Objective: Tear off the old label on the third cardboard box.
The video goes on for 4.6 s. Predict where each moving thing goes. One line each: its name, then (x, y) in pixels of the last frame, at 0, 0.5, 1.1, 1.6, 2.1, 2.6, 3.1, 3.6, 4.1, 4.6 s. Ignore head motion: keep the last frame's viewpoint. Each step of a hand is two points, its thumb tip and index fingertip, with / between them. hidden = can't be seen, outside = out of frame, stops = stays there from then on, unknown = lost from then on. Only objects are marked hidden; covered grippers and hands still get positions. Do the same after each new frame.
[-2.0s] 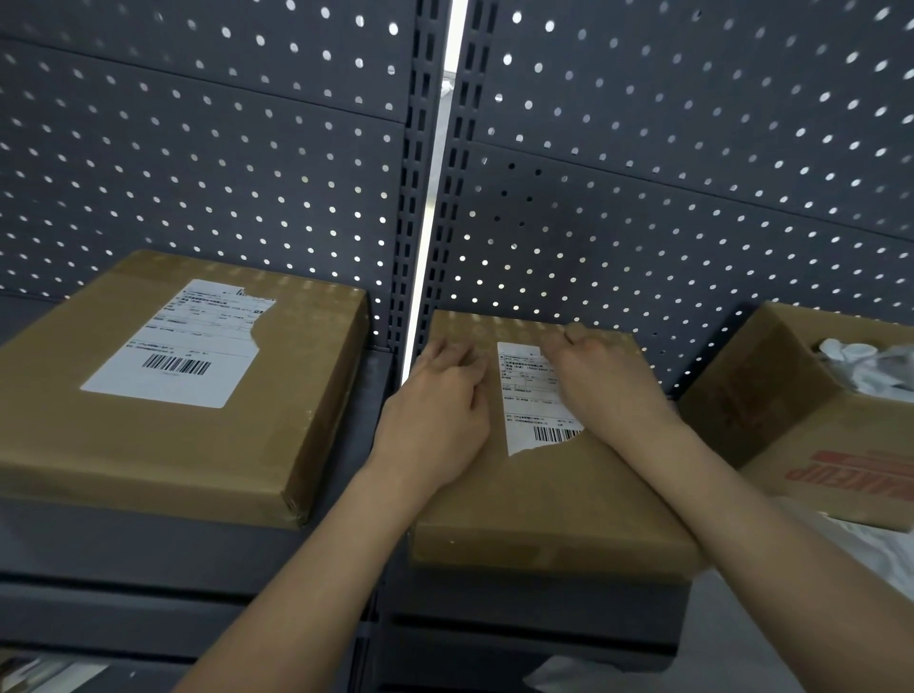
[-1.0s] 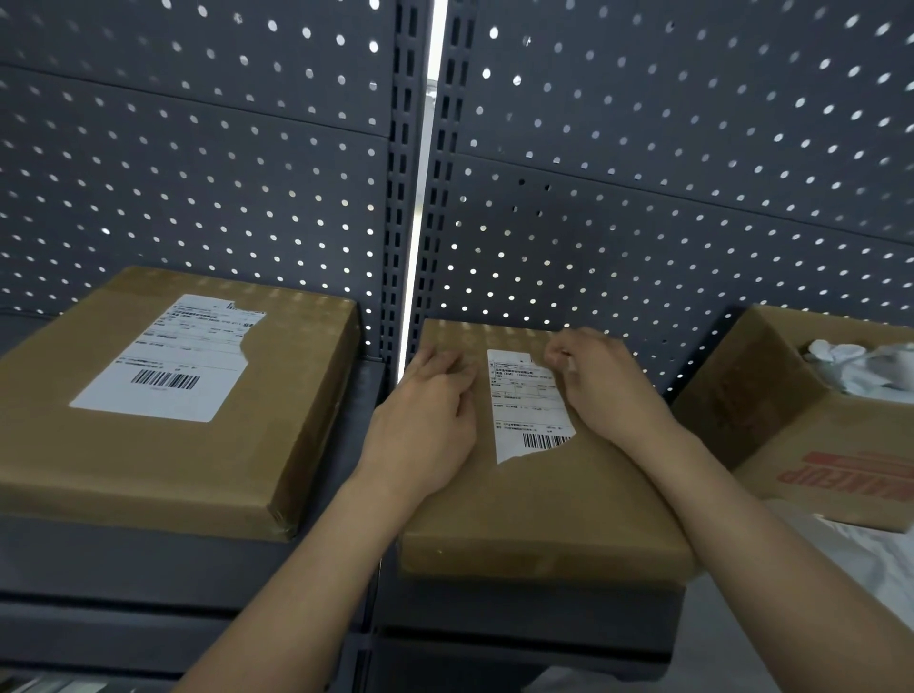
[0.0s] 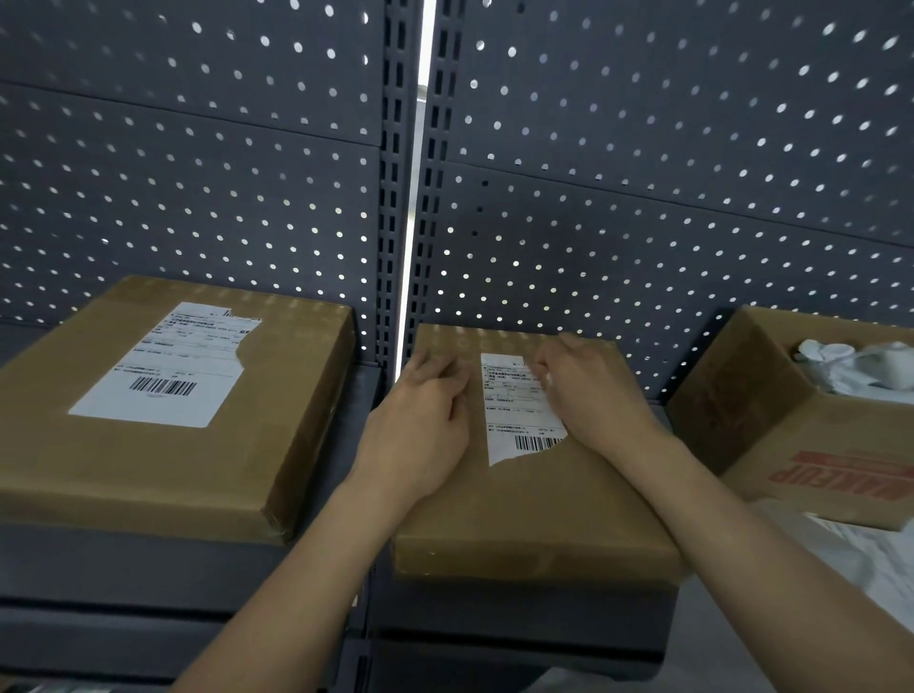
right hand: (556, 378)/(547, 377) (552, 357)/(543, 355) (549, 372)/(546, 379) (572, 361)/(560, 372) (562, 358)/(558, 326) (546, 347)/(531, 353) (533, 349)/(533, 356) stops

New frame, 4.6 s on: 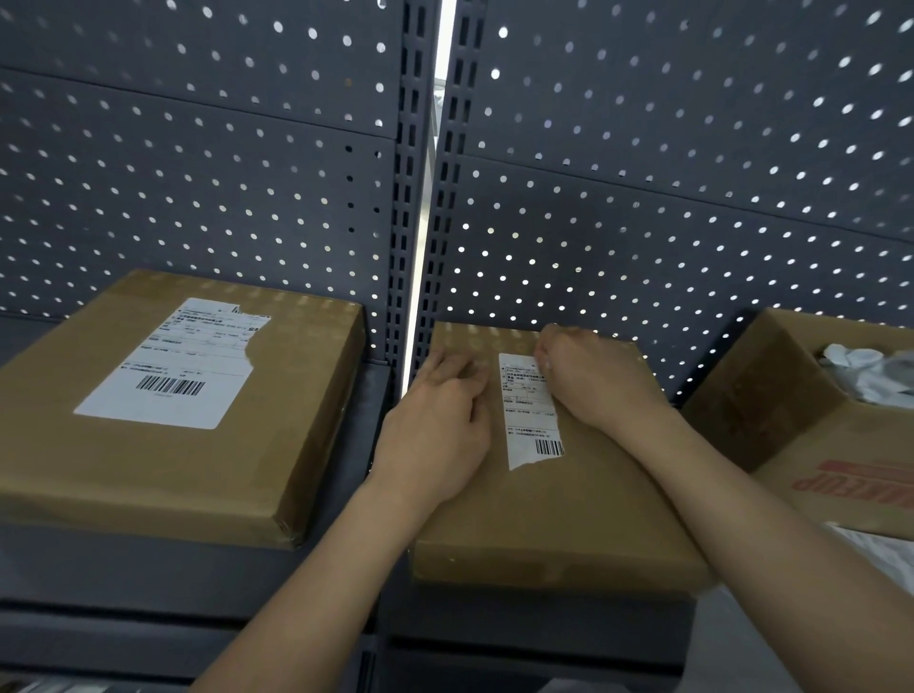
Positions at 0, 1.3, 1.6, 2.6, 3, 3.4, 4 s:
old torn shipping label: (530, 409) (530, 408) (531, 407) (533, 408) (536, 406) (537, 407) (549, 399)
right hand: (551, 349)/(551, 358) (546, 342)/(538, 358) (537, 344)/(542, 351) (541, 351)/(546, 366) (550, 350)/(554, 363) (556, 352)/(563, 368) (577, 335)/(573, 343)

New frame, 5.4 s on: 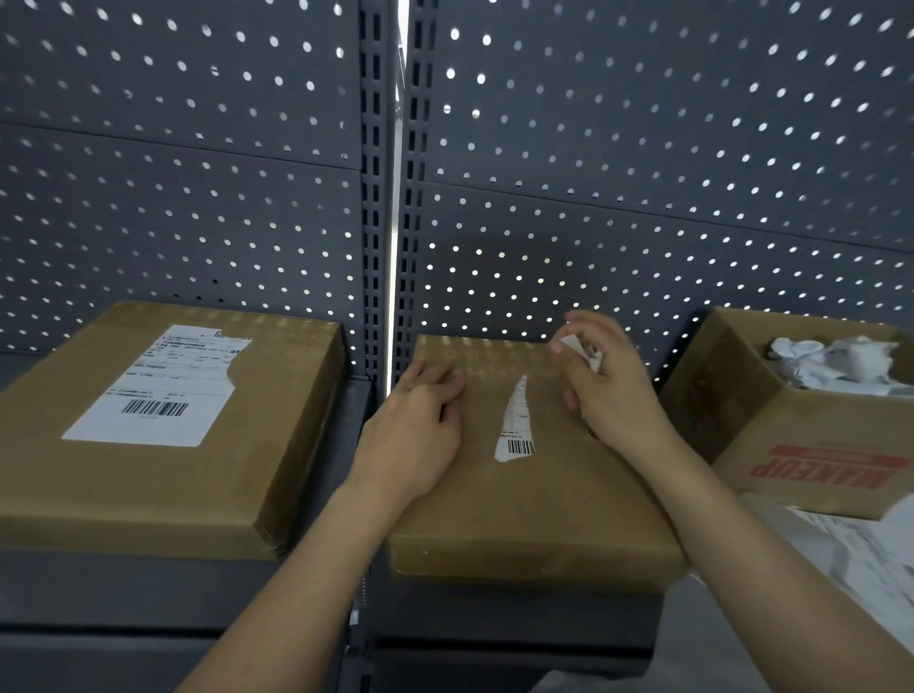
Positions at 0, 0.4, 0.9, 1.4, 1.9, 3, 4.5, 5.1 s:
old torn shipping label: (581, 351) (584, 366) (560, 376) (532, 404) (530, 405) (528, 405) (532, 412) (537, 412)
right hand: (557, 338)/(550, 349) (571, 361)/(548, 346) (541, 361)/(533, 360) (537, 374)/(535, 380) (539, 374)/(535, 380) (528, 372)/(533, 379) (558, 371)/(557, 388) (553, 389)/(551, 397)

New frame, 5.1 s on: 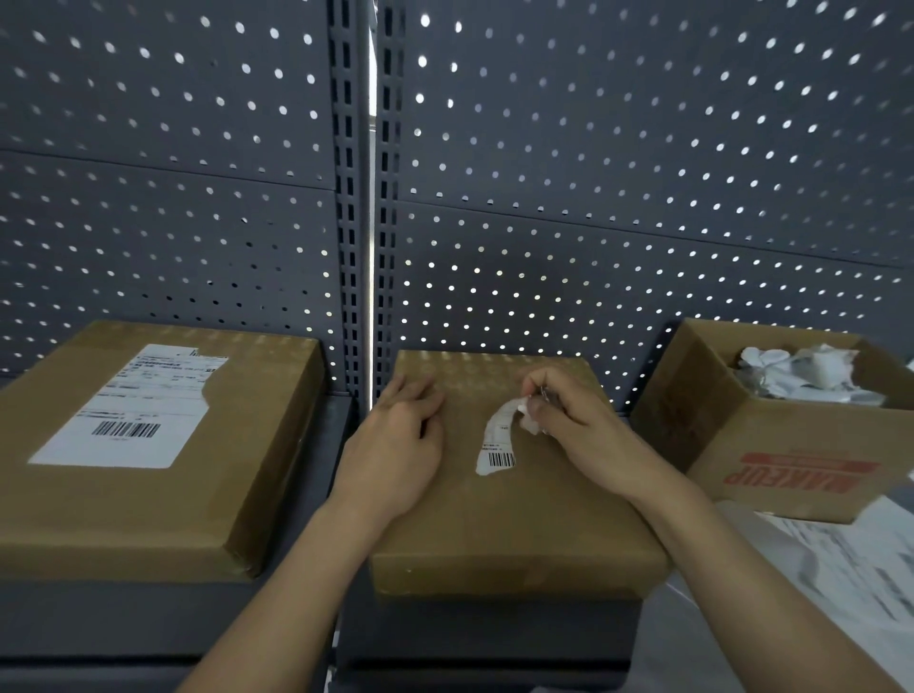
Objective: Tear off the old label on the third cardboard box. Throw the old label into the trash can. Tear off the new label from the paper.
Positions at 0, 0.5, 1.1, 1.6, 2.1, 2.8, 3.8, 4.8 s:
old torn shipping label: (511, 426) (516, 431) (568, 421) (561, 388) (785, 382) outside (842, 369) (843, 368)
new white shipping label: (827, 559) (827, 559) (827, 559) (827, 559) (827, 559) (827, 559) (861, 549) (905, 550)
long white label backing paper: (721, 596) (721, 596) (721, 596) (721, 596) (721, 596) (721, 596) (709, 590) (738, 587)
left hand: (434, 409)/(444, 373) (434, 409)/(443, 375) (433, 409)/(445, 376) (443, 416)/(458, 392) (622, 453)/(617, 456) (885, 591)/(832, 516) (773, 517)/(806, 505) (820, 526)/(871, 493)
right hand: (527, 402)/(524, 410) (524, 396)/(537, 401) (548, 367)/(530, 343) (553, 376)/(560, 332) (770, 377)/(802, 347) outside (872, 356)/(891, 390) (853, 376)/(877, 375)

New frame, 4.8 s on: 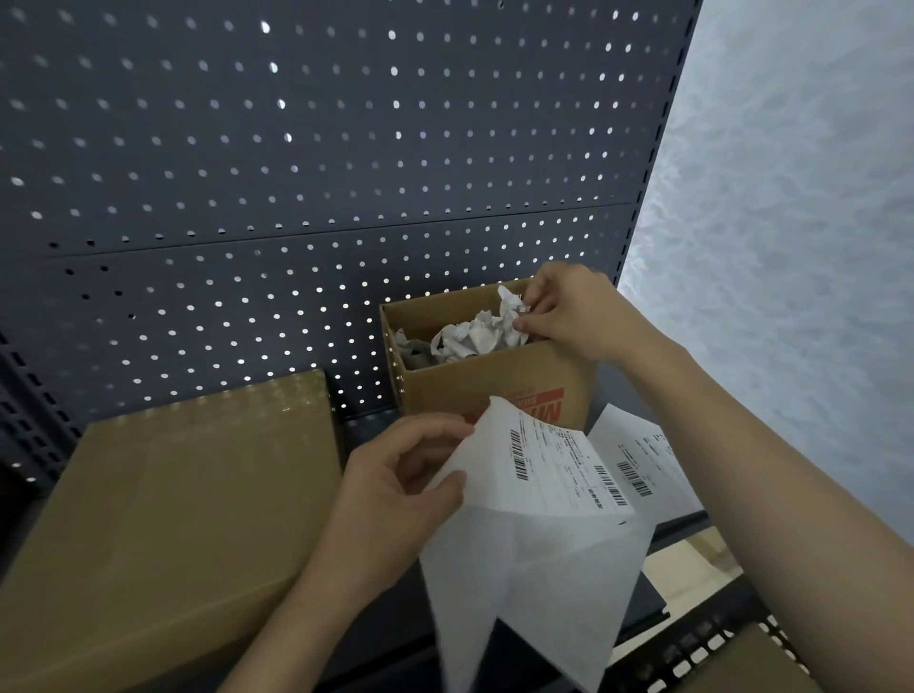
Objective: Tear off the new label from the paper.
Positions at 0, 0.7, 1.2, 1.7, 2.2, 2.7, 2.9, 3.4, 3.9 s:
new white shipping label: (556, 466) (553, 470) (551, 475) (552, 488) (548, 485) (553, 482) (554, 476) (558, 437) (567, 407)
left hand: (458, 478)/(474, 436) (450, 479)/(467, 431) (440, 483)/(464, 436) (473, 442)/(485, 429) (485, 428)/(502, 437) (476, 427)/(493, 433) (472, 430)/(489, 435) (470, 449)/(483, 454) (475, 469)/(481, 466)
right hand: (512, 321)/(525, 314) (541, 302)/(529, 301) (508, 407)/(490, 393) (521, 418)/(511, 409) (533, 417)/(517, 414) (553, 422)/(540, 415) (575, 414)/(567, 413) (602, 364)/(598, 365) (624, 333)/(618, 334)

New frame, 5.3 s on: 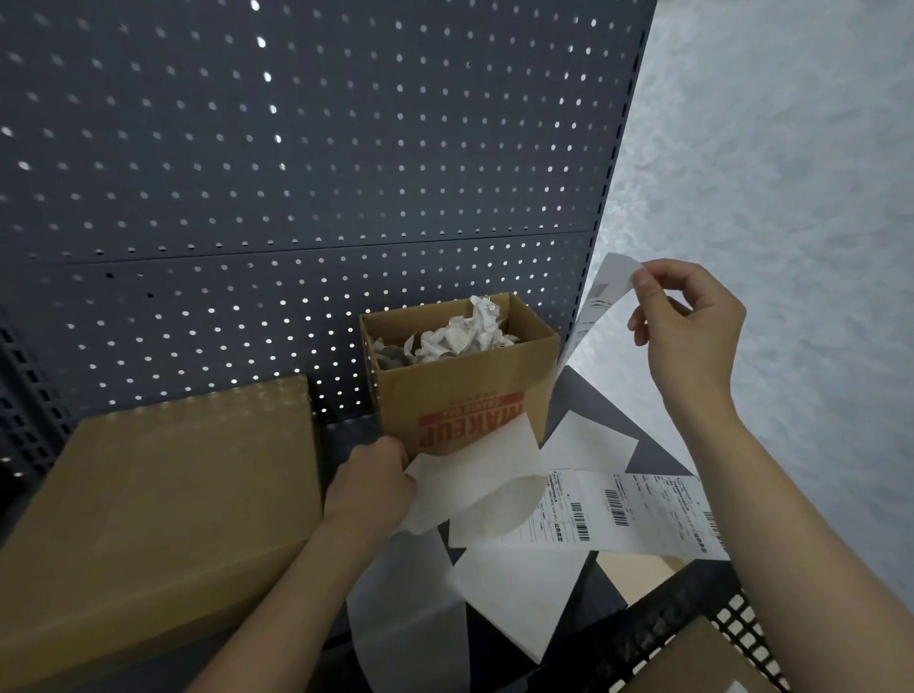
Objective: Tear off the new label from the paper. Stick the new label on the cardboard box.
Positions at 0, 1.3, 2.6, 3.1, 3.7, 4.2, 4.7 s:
new white shipping label: (596, 307) (313, 339) (131, 482) (162, 403) (167, 433) (170, 454) (172, 456)
long white label backing paper: (454, 522) (481, 530) stops
left hand: (396, 472)/(404, 472) (224, 385)/(228, 388) (59, 418)/(71, 421) (45, 404)/(76, 410) (107, 471)/(96, 449) (109, 485)/(99, 461) (116, 486)/(102, 465)
right hand: (644, 275)/(635, 275) (390, 300)/(387, 296) (141, 430)/(143, 431) (186, 359)/(187, 364) (203, 434)/(207, 417) (206, 467)/(213, 434) (211, 471)/(212, 438)

